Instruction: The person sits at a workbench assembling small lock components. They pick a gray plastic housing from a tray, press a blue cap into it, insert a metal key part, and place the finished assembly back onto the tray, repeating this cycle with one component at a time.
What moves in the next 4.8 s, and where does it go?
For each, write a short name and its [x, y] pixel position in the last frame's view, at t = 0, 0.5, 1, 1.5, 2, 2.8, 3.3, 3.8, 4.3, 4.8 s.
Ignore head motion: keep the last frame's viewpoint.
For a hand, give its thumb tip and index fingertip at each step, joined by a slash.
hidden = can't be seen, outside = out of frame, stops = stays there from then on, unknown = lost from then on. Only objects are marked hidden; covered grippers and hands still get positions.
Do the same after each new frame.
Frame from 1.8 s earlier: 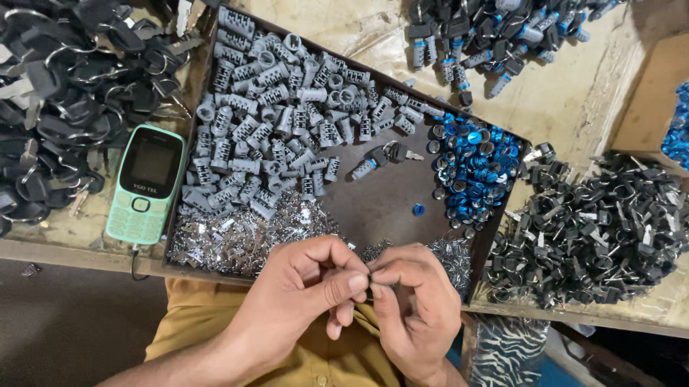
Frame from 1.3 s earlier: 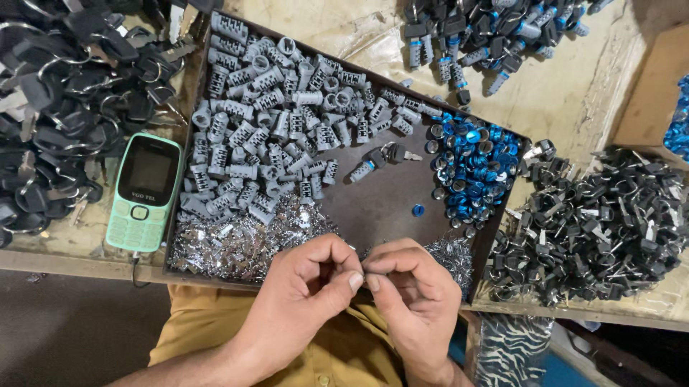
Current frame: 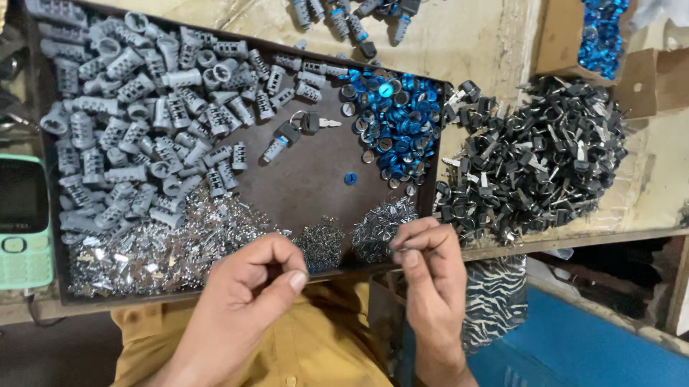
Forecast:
gray lock cylinder housing: hidden hidden hidden hidden hidden [295, 227] [314, 245] [302, 262] stops
left hand: [302, 279]/[298, 280] [307, 280]/[301, 283] [318, 260]/[320, 267] [323, 265]/[324, 272] [307, 258]/[301, 266] [266, 242]/[263, 253] [289, 251]/[283, 261] [295, 272]/[272, 272] [282, 269]/[284, 257] [279, 267]/[274, 262]
right hand: [401, 251]/[405, 247] [413, 236]/[417, 229] [329, 269]/[340, 262] [331, 270]/[344, 263] [318, 246]/[326, 229] [301, 244]/[287, 212] [321, 244]/[308, 226] [315, 255]/[296, 237] [312, 262]/[306, 240] [359, 189]/[360, 169]

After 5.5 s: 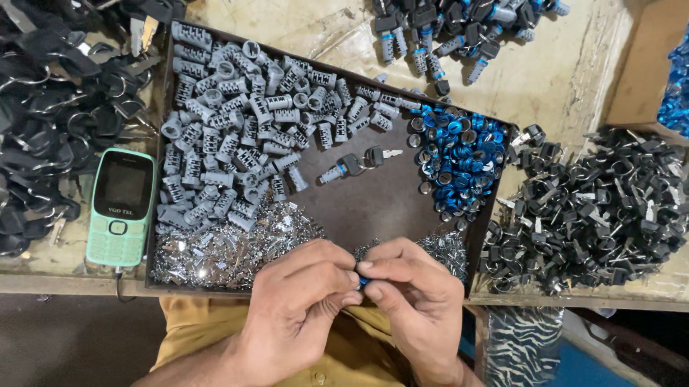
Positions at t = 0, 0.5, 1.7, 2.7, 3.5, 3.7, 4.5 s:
gray lock cylinder housing: [356, 279] hidden [331, 274] [335, 290] [345, 310] [348, 312] [344, 317]
blue lock cap: [364, 282] hidden [341, 278] [344, 292] [353, 313] [356, 314] [350, 321]
pair of black keys on a ring with a lock cylinder: [362, 161] [362, 161] [365, 293] [358, 295] [384, 309] [383, 311] [379, 319]
left hand: [358, 288]/[347, 278] [356, 287]/[362, 253] [332, 274]/[341, 258] [340, 292]/[346, 272] [339, 297]/[352, 303] [342, 304]/[354, 306] [337, 305]/[352, 311]
right hand: [369, 293]/[366, 264] [336, 299]/[358, 269] [378, 293]/[377, 276] [364, 288]/[352, 244] [331, 337]/[353, 289] [329, 348]/[359, 293] [324, 348]/[353, 301]

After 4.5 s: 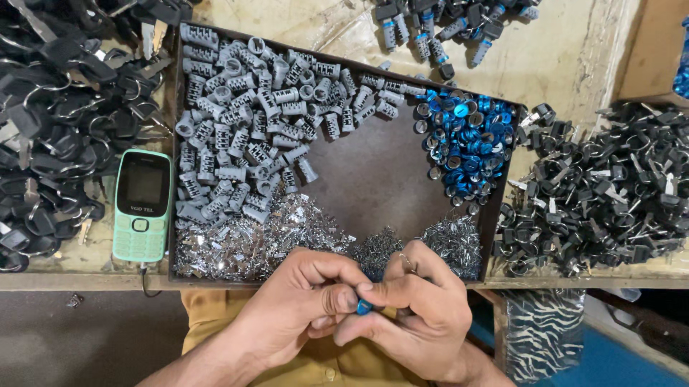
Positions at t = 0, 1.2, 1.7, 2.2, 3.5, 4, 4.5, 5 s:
gray lock cylinder housing: [357, 305] [342, 291] [341, 304] hidden hidden hidden hidden hidden
blue lock cap: [364, 306] [355, 292] [352, 300] hidden hidden hidden hidden hidden
pair of black keys on a ring with a lock cylinder: [392, 303] [366, 295] [377, 294] hidden hidden hidden hidden hidden
left hand: [350, 293]/[366, 299] [347, 292]/[347, 282] [307, 265]/[301, 220] [299, 250]/[304, 245] [299, 260]/[294, 246] [300, 290]/[301, 287] [322, 287]/[317, 289] [326, 286]/[321, 285]
right hand: [340, 336]/[366, 288] [315, 351]/[340, 230] [365, 285]/[357, 248] [326, 243]/[319, 221] [338, 244]/[332, 235] [333, 312]/[340, 303] [400, 248]/[410, 236] [420, 229]/[426, 225]

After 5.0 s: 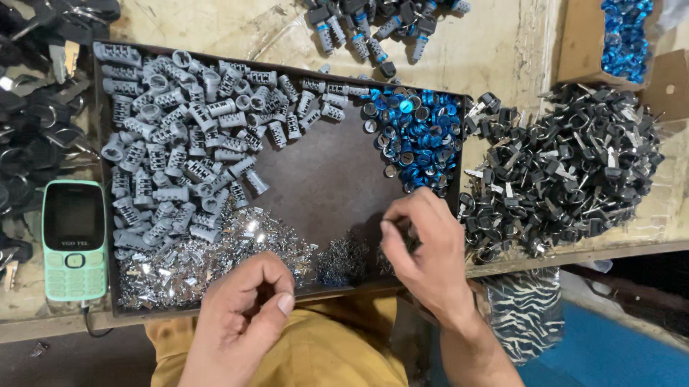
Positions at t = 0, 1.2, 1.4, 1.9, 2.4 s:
left hand: [293, 298]/[287, 298] [337, 286]/[330, 291] [336, 289]/[323, 286] [319, 281]/[316, 282] [331, 301]/[325, 302]
right hand: [383, 228]/[388, 224] [359, 288]/[355, 278] [354, 286]/[355, 277] [427, 260]/[425, 247] [436, 256]/[435, 257]

